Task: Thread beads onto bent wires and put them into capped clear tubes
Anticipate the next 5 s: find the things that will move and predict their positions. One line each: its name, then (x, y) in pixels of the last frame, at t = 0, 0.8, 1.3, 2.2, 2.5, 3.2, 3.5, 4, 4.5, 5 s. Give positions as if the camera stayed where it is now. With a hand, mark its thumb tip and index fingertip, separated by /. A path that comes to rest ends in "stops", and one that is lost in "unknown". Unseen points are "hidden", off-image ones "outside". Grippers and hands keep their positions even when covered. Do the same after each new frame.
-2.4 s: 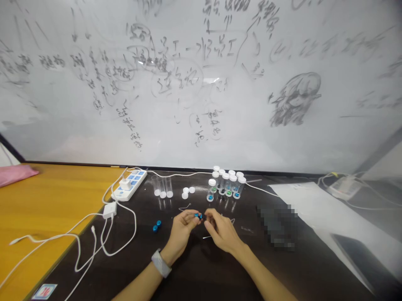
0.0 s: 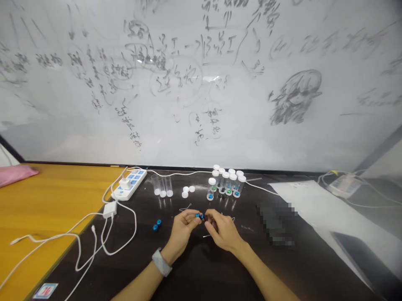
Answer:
blue bead on a bent wire: (200, 216) (200, 217) (200, 217) (200, 217) (200, 217) (201, 217) (201, 217) (202, 219) (196, 213) (204, 227)
right hand: (206, 221)/(205, 220) (208, 220)/(207, 224) (206, 222)/(206, 220) (206, 222)/(206, 220) (206, 222)/(206, 221) (207, 222)/(207, 222) (205, 223)/(205, 220) (204, 222)/(204, 224) (211, 209)/(207, 210) (211, 211)/(207, 212)

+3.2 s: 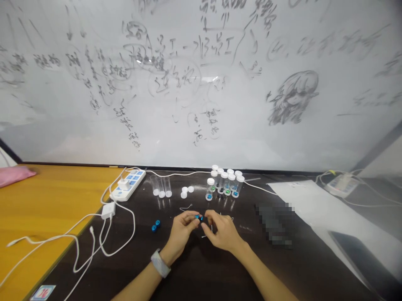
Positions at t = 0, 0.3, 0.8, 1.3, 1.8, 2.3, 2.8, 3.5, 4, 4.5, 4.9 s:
blue bead on a bent wire: (200, 217) (200, 217) (200, 219) (194, 213) (203, 227) (204, 223) (206, 211) (199, 214) (195, 213) (191, 217) (189, 220)
clear plastic tube: (168, 187) (168, 187) (168, 187) (168, 187) (168, 187) (167, 188) (176, 208) (193, 215) stops
left hand: (201, 220)/(199, 214) (201, 220)/(199, 214) (201, 221)/(199, 215) (197, 215)/(200, 208) (198, 216)/(201, 217) (169, 183)/(168, 183) (180, 191)/(178, 186) (198, 221)/(198, 205) (197, 219)/(198, 206) stops
right hand: (205, 222)/(206, 222) (204, 223)/(203, 221) (202, 222)/(202, 225) (209, 209)/(205, 211) (209, 211)/(205, 213) (210, 208)/(206, 208) (218, 201)/(215, 200) (212, 208)/(210, 205) (208, 214)/(204, 212) (209, 211)/(207, 211) (207, 216)/(201, 212)

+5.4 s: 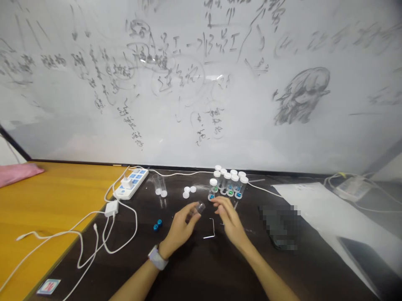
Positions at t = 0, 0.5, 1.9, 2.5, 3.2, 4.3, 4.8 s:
blue bead on a bent wire: hidden hidden (192, 227) (177, 215) hidden hidden (194, 224)
clear plastic tube: (197, 211) (193, 210) (194, 213) (176, 205) (194, 208) (201, 213) (198, 210)
white tube cap: (186, 195) (186, 195) (186, 195) (186, 195) (205, 204) (207, 204) (201, 196)
left hand: (199, 215)/(200, 204) (196, 209)/(196, 197) (199, 214)/(197, 204) (175, 197)/(178, 198) (196, 210)/(197, 207) (201, 211)/(204, 217) (197, 207)/(202, 205)
right hand: (219, 206)/(211, 203) (210, 238)/(210, 243) (229, 198)/(226, 197) (192, 210)/(188, 199) (204, 209)/(204, 201) (208, 208)/(204, 198) (224, 197)/(220, 193)

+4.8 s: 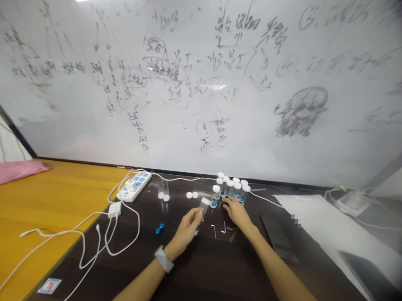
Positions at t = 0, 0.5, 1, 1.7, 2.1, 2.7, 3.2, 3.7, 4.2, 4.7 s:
blue bead on a bent wire: (197, 229) (212, 215) (224, 203) stops
clear plastic tube: (202, 215) (207, 217) (226, 197) stops
white tube cap: (205, 201) (207, 204) (230, 190) stops
blue bead: (158, 231) (158, 231) (158, 231) (158, 231) (157, 230) (182, 227) (204, 225) (208, 229) (209, 232) (209, 233)
bent silver wire: (231, 229) (231, 229) (231, 229) (231, 229) (231, 229) (229, 227) (220, 223) (216, 225) stops
left hand: (201, 212)/(205, 211) (214, 220)/(207, 211) (199, 209)/(199, 209) (161, 223)/(160, 215) (162, 231)/(159, 231) (200, 221)/(199, 219) (205, 228)/(206, 223) (208, 232)/(210, 228) (209, 235)/(211, 231) (210, 238)/(211, 231)
right hand: (226, 204)/(222, 200) (219, 218)/(216, 212) (225, 196)/(228, 199) (232, 206)/(231, 204) (233, 208)/(230, 208) (231, 227)/(232, 231) (224, 215)/(222, 218) (220, 216)/(217, 220) (221, 217)/(217, 221) (223, 222)/(217, 224)

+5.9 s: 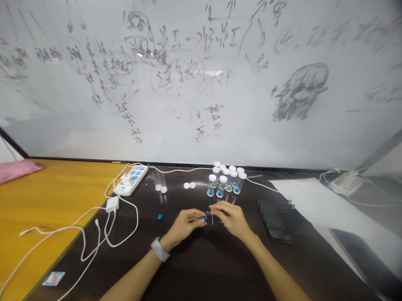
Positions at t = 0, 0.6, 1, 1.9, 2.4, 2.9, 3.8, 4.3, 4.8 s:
blue bead: (204, 219) (207, 222) (200, 211) (190, 203) (193, 206) (196, 208) (198, 211) stops
bent silver wire: (209, 214) (208, 214) (200, 199) (189, 194) (191, 196) (194, 197) (197, 200) (200, 202) (199, 203)
left hand: (207, 222)/(207, 217) (210, 229)/(209, 220) (202, 214)/(202, 210) (194, 207)/(192, 200) (196, 210)/(196, 202) (198, 212)/(199, 204) (202, 216)/(202, 208) stops
right hand: (214, 210)/(209, 209) (208, 208)/(210, 203) (212, 204)/(210, 196) (189, 225)/(188, 228) (200, 213)/(200, 220) (206, 209)/(203, 205) (208, 210)/(207, 213) (201, 210)/(200, 212) (202, 210)/(200, 215)

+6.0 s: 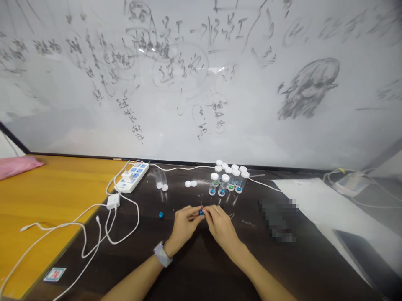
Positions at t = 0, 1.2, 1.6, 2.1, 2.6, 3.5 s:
blue bead: (202, 212) (199, 206) (199, 209) (198, 208) (197, 207) (191, 201)
bent silver wire: (202, 201) (195, 195) (197, 197) (195, 196) (193, 195) (188, 191)
left hand: (205, 216)/(204, 207) (203, 212)/(201, 203) (204, 213)/(203, 205) (203, 213)/(201, 204) (200, 210)/(198, 203) (195, 204)/(193, 197)
right hand: (206, 211)/(203, 214) (207, 206)/(206, 203) (209, 206)/(207, 202) (204, 208)/(204, 207) (204, 216)/(199, 216) (193, 225)/(192, 226)

